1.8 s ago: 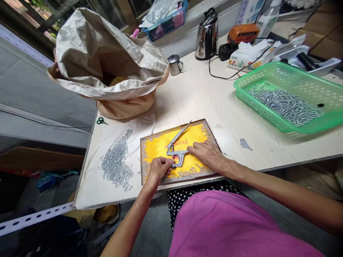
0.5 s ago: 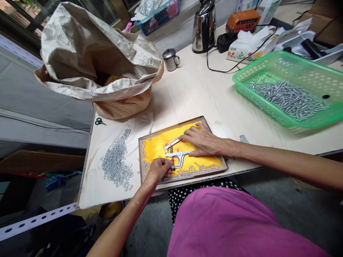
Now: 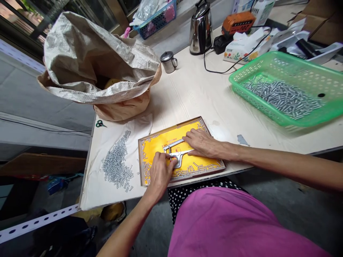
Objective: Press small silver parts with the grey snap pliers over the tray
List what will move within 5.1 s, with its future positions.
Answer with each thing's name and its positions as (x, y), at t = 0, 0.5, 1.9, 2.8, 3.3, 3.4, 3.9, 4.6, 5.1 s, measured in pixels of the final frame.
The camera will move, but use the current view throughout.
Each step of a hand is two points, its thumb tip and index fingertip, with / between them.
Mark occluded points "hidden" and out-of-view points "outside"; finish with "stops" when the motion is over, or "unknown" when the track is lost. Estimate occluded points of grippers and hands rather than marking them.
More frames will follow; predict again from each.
grey snap pliers: (177, 153) (182, 147) (182, 155) (181, 154) (179, 153) (179, 152) (178, 154) stops
small silver part: hidden hidden hidden (158, 153) (173, 161) (174, 161) (174, 165) stops
left hand: (174, 159)/(171, 156) (184, 147)/(180, 146) (127, 139)/(129, 139) (157, 153)/(156, 152) (176, 159)/(173, 163) (175, 159)/(173, 163) (177, 163)/(174, 166) (178, 166)/(174, 168) (177, 166)/(174, 170)
right hand: (188, 153)/(186, 142) (187, 145)/(189, 145) (196, 157)/(199, 159) (198, 155)/(195, 158) (194, 153)/(193, 156) (194, 153)/(193, 156) (195, 154)/(191, 156) (181, 134)/(181, 135) (191, 156)/(180, 138)

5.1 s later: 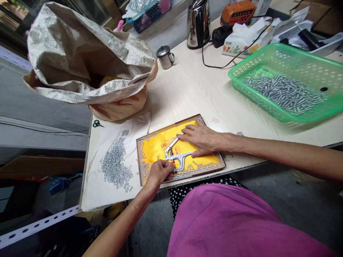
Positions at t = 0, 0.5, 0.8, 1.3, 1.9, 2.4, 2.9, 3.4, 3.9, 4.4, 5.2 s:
small silver part: hidden hidden hidden hidden hidden hidden hidden (169, 158) (174, 160) (175, 162) (175, 163)
left hand: (176, 166)/(173, 169) (176, 160)/(172, 157) (186, 152)/(183, 140) (177, 145)/(176, 139) (137, 133)/(138, 131) (126, 134)/(128, 134) (129, 135)/(129, 135) (168, 160)/(170, 160) (174, 159)/(173, 163) (178, 161)/(173, 168) (178, 162)/(172, 169)
right hand: (191, 155)/(178, 137) (191, 154)/(181, 141) (188, 150)/(181, 139) (184, 144)/(181, 140) (191, 153)/(194, 157) (199, 160)/(199, 160) (199, 158)/(200, 161) (196, 150)/(196, 153) (196, 151)/(194, 153) (196, 150)/(195, 153) (192, 152)/(186, 134)

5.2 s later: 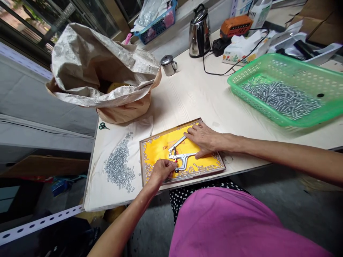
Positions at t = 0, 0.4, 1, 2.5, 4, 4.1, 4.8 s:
grey snap pliers: (181, 156) (182, 156) (182, 156) (183, 148) (180, 154) stops
left hand: (179, 164)/(173, 171) (180, 164)/(173, 171) (180, 164)/(175, 170) (185, 149)/(183, 144) (132, 139)/(134, 140) (131, 140)/(134, 141) (176, 162)/(174, 164)
right hand: (193, 154)/(188, 137) (194, 156)/(186, 137) (194, 157)/(189, 139) (190, 143)/(187, 145) (196, 154)/(197, 158) (196, 153)/(198, 158) (197, 150)/(194, 154)

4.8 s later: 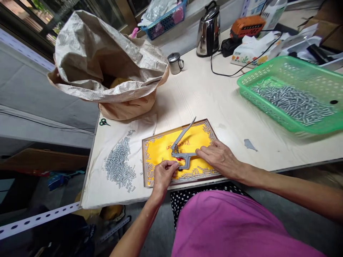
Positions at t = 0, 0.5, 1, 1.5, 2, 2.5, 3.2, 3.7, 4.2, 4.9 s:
grey snap pliers: (184, 154) (185, 155) (185, 154) (185, 155) (187, 153) (188, 151) (179, 159) (185, 153) (185, 154) (182, 153)
left hand: (180, 162)/(178, 165) (181, 162)/(179, 166) (181, 163)/(179, 167) (182, 163)/(180, 167) (189, 158)/(185, 144) (188, 153)/(187, 152) (166, 139)/(168, 136) (133, 132)/(136, 131) (141, 138)/(142, 138) (179, 161)/(176, 165)
right hand: (203, 152)/(200, 155) (203, 152)/(199, 154) (198, 158)/(193, 141) (197, 156)/(189, 136) (195, 154)/(187, 141) (194, 147)/(193, 148) (195, 154)/(196, 158) (203, 153)/(204, 157) (199, 154)/(202, 157) (199, 151)/(195, 152)

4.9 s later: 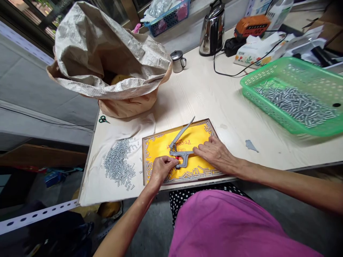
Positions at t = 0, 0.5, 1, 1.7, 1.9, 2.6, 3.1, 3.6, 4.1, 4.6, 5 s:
grey snap pliers: (183, 153) (183, 153) (183, 153) (184, 155) (184, 155) (189, 146) (182, 156) (185, 159) (184, 154) (185, 146) (185, 146)
small silver part: hidden hidden hidden hidden hidden hidden hidden hidden hidden (167, 147) (176, 152)
left hand: (180, 160)/(176, 164) (182, 161)/(174, 166) (184, 163)/(175, 167) (185, 165)/(175, 169) (183, 165)/(175, 170) (192, 149)/(188, 144) (179, 138)/(181, 137) (137, 131)/(138, 134) (134, 141)/(137, 143) (163, 147)/(165, 146) (175, 153)/(176, 155)
right hand: (200, 151)/(196, 152) (199, 151)/(197, 153) (200, 151)/(195, 151) (193, 154)/(186, 137) (194, 156)/(189, 139) (194, 146)/(195, 144) (194, 149)/(192, 149) (207, 155)/(203, 159) (205, 153)/(201, 156) (203, 145)/(201, 148) (203, 144)/(201, 146)

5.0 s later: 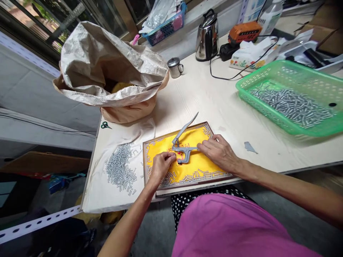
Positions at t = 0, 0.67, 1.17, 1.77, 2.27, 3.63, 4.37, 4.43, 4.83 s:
grey snap pliers: (185, 149) (184, 152) (185, 154) (185, 154) (185, 154) (180, 157) stops
small silver part: (176, 156) (180, 161) (180, 163) (181, 163) (181, 164) hidden hidden hidden hidden
left hand: (176, 157)/(176, 158) (185, 160)/(178, 167) (186, 162)/(177, 168) (186, 162)/(177, 169) (186, 162)/(177, 169) (178, 141)/(179, 140) (139, 147)/(142, 151) (139, 148)/(142, 151) (147, 147)/(148, 148)
right hand: (202, 148)/(200, 150) (201, 149)/(200, 153) (198, 158)/(190, 141) (196, 154)/(187, 136) (196, 154)/(192, 140) (191, 152)/(190, 151) (205, 159)/(205, 164) (203, 159)/(204, 164) (201, 157)/(200, 160)

